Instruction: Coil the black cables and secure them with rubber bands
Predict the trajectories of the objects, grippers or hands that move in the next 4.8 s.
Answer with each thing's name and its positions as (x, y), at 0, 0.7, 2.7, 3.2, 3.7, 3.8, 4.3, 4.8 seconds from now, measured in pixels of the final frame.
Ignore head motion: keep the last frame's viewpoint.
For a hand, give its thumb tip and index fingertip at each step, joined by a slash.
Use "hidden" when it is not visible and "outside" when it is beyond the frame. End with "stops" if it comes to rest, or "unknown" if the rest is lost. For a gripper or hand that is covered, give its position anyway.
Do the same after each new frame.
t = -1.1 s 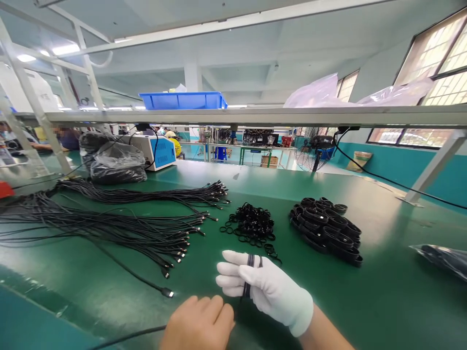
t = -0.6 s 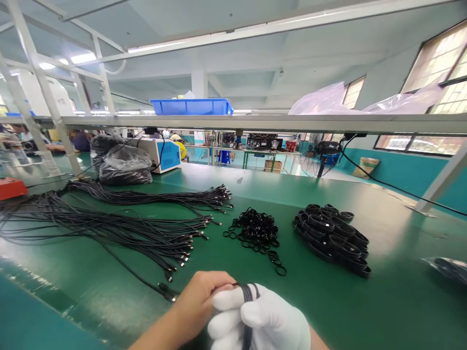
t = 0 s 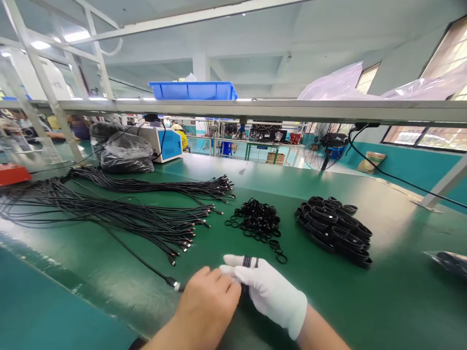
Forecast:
black USB cable: (246, 273) (240, 305) (263, 318) (241, 305) (240, 286) (242, 281) (241, 283) (237, 282)
left hand: (230, 296)/(229, 300) (226, 267)/(233, 274) (247, 303)/(261, 301) (231, 288)/(250, 291) (231, 276)/(246, 283) (232, 275)/(243, 279) (238, 275)/(234, 271) (226, 277)/(240, 274)
right hand: (235, 269)/(227, 261) (231, 288)/(214, 303) unknown

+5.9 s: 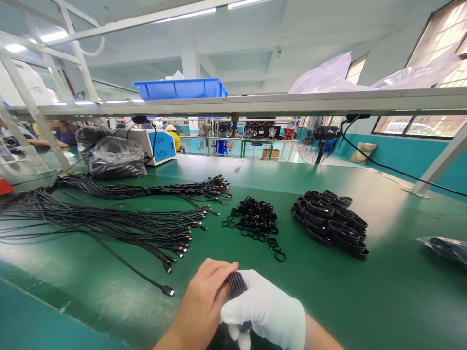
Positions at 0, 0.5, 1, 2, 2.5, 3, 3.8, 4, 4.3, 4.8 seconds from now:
black USB cable: (237, 286) (247, 288) (259, 291) (257, 250) (243, 261) (238, 274) (251, 270) (256, 274) (256, 272) (249, 283)
black rubber band: (277, 251) (278, 247) (236, 250) (246, 261) (243, 274) (240, 289) (243, 283) (245, 286) (244, 271) (245, 278)
left hand: (230, 280)/(244, 269) (272, 254)/(277, 238) (231, 254)/(233, 253) (244, 253)/(241, 265) unknown

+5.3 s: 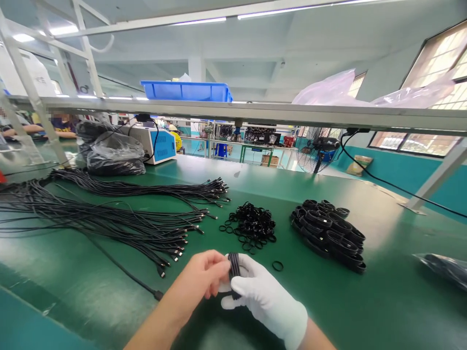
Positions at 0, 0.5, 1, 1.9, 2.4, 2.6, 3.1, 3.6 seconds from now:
black USB cable: (234, 272) (233, 276) (229, 280) (231, 274) (233, 273) (233, 281) (230, 282) (232, 271)
left hand: (233, 260)/(229, 271) (236, 278)/(233, 284) (216, 274)/(230, 268) (221, 278)/(226, 282) (220, 282)/(226, 285) (210, 262)/(217, 258) (223, 271)/(229, 258) (218, 257)/(223, 251)
right hand: (232, 282)/(224, 263) (225, 297)/(224, 273) (222, 317)/(217, 277) (226, 301)/(220, 271) (230, 294)/(225, 270) (242, 289)/(219, 271) (230, 288)/(220, 283) (225, 288)/(227, 256)

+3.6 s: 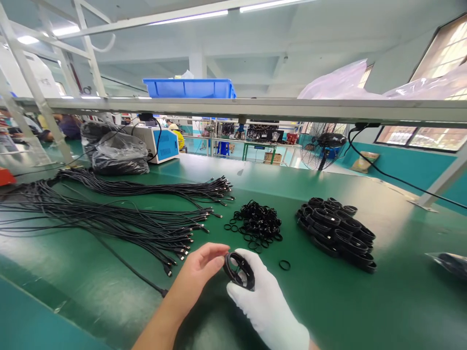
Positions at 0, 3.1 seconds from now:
black USB cable: (120, 259) (154, 316)
left hand: (225, 257)/(230, 250) (232, 335)/(228, 323)
right hand: (233, 288)/(233, 255) (211, 324)/(212, 329)

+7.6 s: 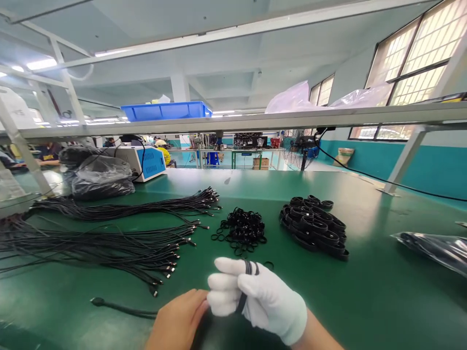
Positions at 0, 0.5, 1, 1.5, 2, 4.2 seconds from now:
black USB cable: (245, 287) (227, 317) (231, 309) (230, 297) (223, 334) (229, 342)
left hand: (205, 302)/(212, 313) (209, 320)/(206, 331) (203, 307)/(212, 318) (214, 323)/(215, 332) (215, 312)/(211, 307) (213, 330)/(233, 327)
right hand: (246, 289)/(231, 279) (219, 319)/(201, 315) (234, 294)/(216, 285) (214, 294)/(209, 280) (211, 339)/(193, 349) (242, 328)/(223, 316)

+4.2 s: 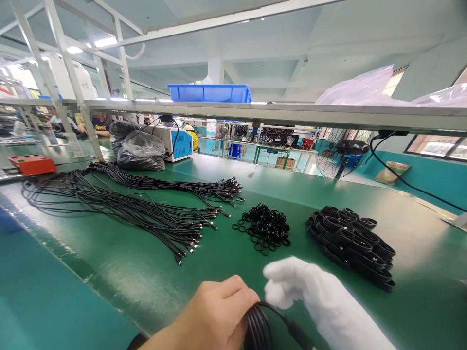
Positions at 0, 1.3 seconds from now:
black USB cable: (257, 328) (249, 291)
left hand: (241, 310)/(260, 314) (237, 287)/(245, 284)
right hand: (278, 321)/(253, 301) (235, 328)/(231, 316)

